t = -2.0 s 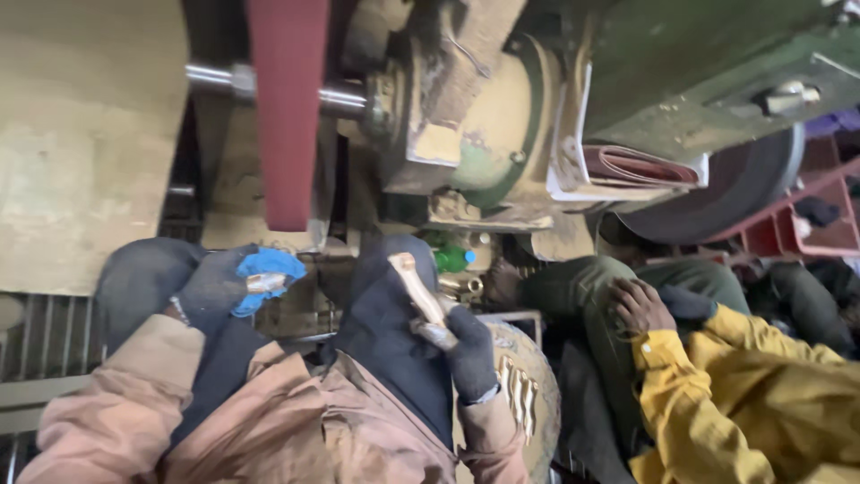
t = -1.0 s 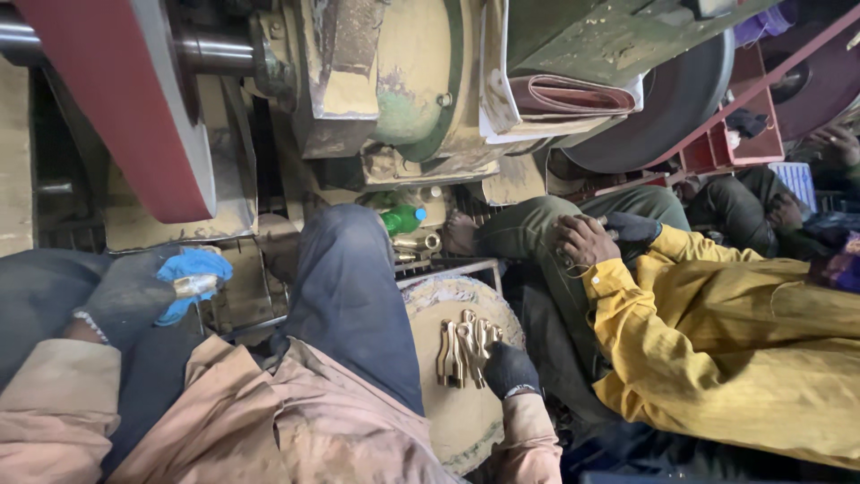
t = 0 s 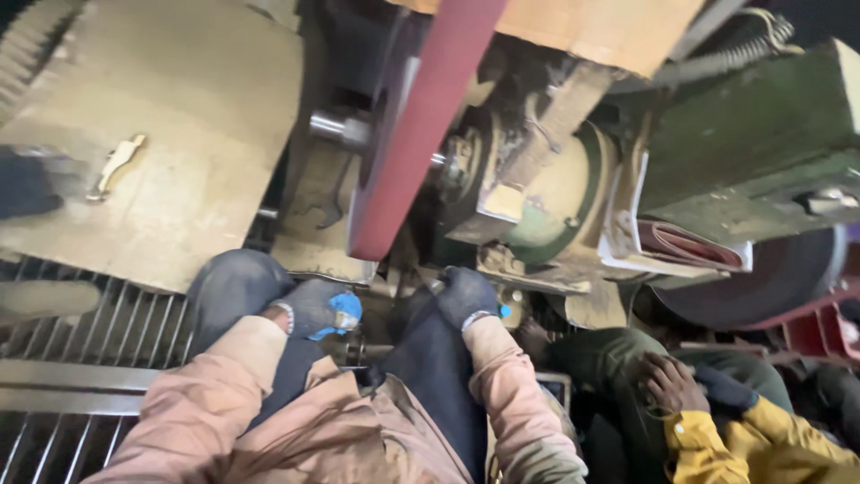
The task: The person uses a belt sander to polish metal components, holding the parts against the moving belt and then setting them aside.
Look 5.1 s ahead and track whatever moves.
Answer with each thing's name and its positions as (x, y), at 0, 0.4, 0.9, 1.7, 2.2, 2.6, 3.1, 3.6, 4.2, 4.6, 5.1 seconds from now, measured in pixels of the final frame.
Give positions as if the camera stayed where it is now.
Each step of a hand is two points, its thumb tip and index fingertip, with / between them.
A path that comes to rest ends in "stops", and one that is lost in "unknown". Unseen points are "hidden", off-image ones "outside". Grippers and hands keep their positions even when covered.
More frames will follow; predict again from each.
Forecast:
brass lever handle: (117, 164) (117, 164) (117, 164) (120, 217) (205, 306) (340, 368) (353, 341) (360, 294) (350, 302) (363, 302) (364, 295)
left hand: (353, 323)/(353, 315) (334, 304)/(331, 291) (134, 216)/(112, 214) (91, 234)/(75, 253) (156, 335)/(154, 313) (303, 372)/(310, 339) (333, 349)/(343, 314) (348, 296)/(347, 285) (346, 293)/(347, 290) (347, 296)/(351, 289) (346, 287)/(351, 288)
right hand: (430, 283)/(444, 279) (433, 285)/(448, 280) (430, 281)/(447, 278) (431, 281)/(441, 277) (416, 299)/(422, 285) (354, 352)/(338, 335) (345, 368)/(351, 347) (351, 317)/(363, 298) (340, 340)/(335, 328) (350, 337)/(355, 316) (360, 319)/(368, 306)

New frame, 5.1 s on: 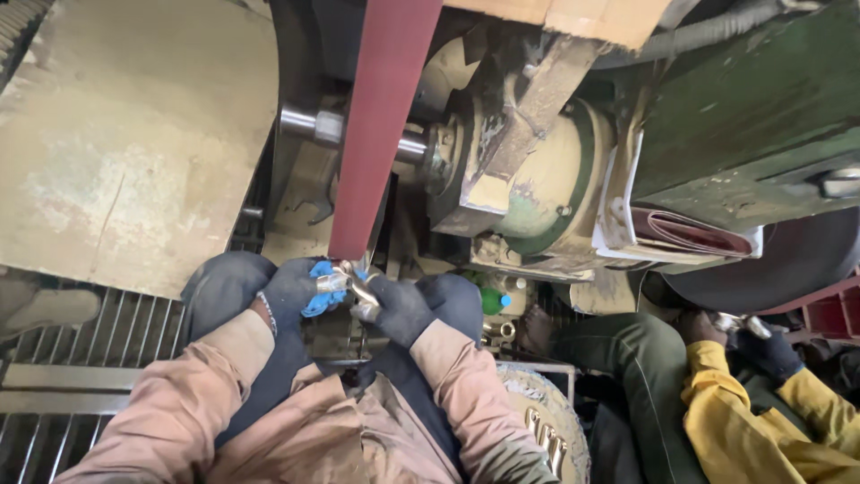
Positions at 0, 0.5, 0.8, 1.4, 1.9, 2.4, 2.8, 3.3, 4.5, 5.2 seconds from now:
brass lever handle: (357, 285) (355, 277) (370, 273) (365, 265) (356, 266) (349, 273) (359, 279) (345, 277) (344, 267) (339, 266)
left hand: (340, 277)/(346, 278) (341, 273)/(346, 276) (342, 278)/(350, 281) (336, 276)/(343, 274) (333, 271)/(339, 275) (329, 272)/(334, 276) (322, 290)/(326, 279) (305, 272)/(313, 261) (310, 244)/(315, 251) (313, 245)/(315, 257)
right hand: (356, 308)/(364, 295) (362, 294)/(358, 300) (379, 294)/(381, 267) (382, 269)/(379, 253) (375, 254)/(369, 256) (373, 255)/(367, 258) (374, 290)/(371, 269) (355, 297)/(354, 274) (352, 278)/(348, 278) (356, 270)/(350, 277)

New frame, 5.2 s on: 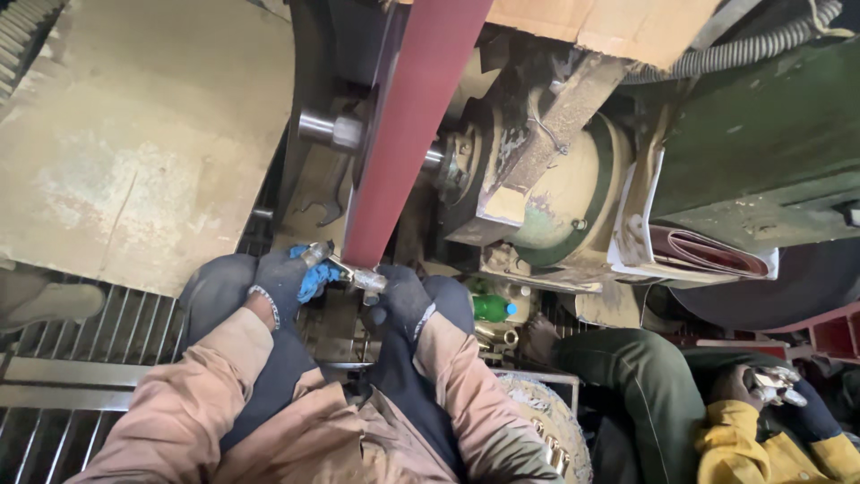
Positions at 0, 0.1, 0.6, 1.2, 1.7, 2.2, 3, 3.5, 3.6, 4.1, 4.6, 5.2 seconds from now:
brass lever handle: (348, 270) (351, 269) (356, 315) (428, 332) (475, 352) (548, 460) (536, 460) hidden hidden hidden hidden hidden
left hand: (323, 248)/(325, 260) (321, 252)/(324, 259) (325, 303)/(338, 286) (340, 313)/(344, 308) (348, 318)/(357, 305) (349, 323)/(354, 310) (343, 328)/(342, 313) (346, 322)/(342, 307) (346, 323)/(342, 306) (350, 322)/(344, 308) (347, 317)/(338, 308) (355, 314)/(347, 302)
right hand: (365, 275)/(358, 282) (365, 277)/(357, 281) (373, 352)/(366, 334) (431, 372)/(438, 336) (481, 397)/(480, 373) outside/(556, 476) (531, 434)/(542, 427) (458, 298)/(473, 283) (452, 293)/(465, 284) (439, 279)/(452, 283) (444, 276)/(455, 268) (458, 269)/(478, 239)

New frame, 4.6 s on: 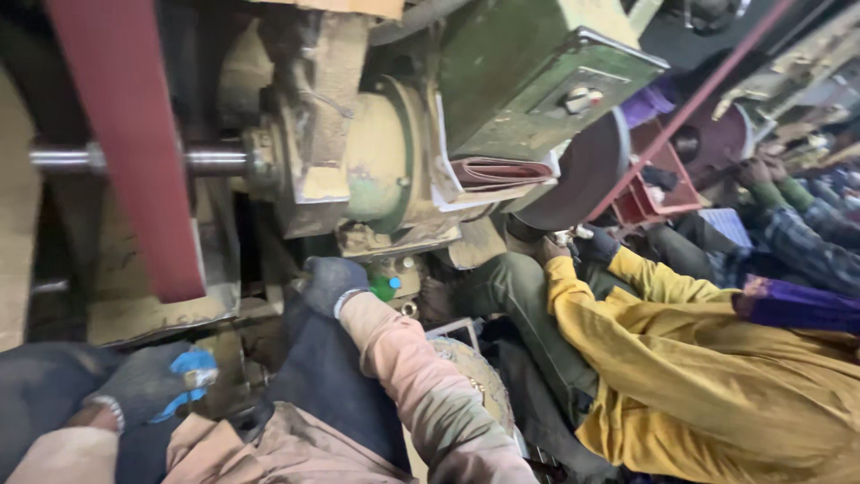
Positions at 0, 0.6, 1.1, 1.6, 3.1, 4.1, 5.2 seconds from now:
left hand: (212, 371)/(200, 367) (221, 365)/(210, 357) (231, 365)/(219, 354) (212, 377)/(203, 369) (214, 386)/(201, 391) (225, 390)/(210, 390) (225, 394)/(210, 392)
right hand: (298, 284)/(309, 272) (301, 270)/(310, 234) (302, 282)/(302, 265) (291, 280)/(299, 256) (295, 283)/(297, 257) (294, 288)/(299, 268) (293, 288)/(298, 268)

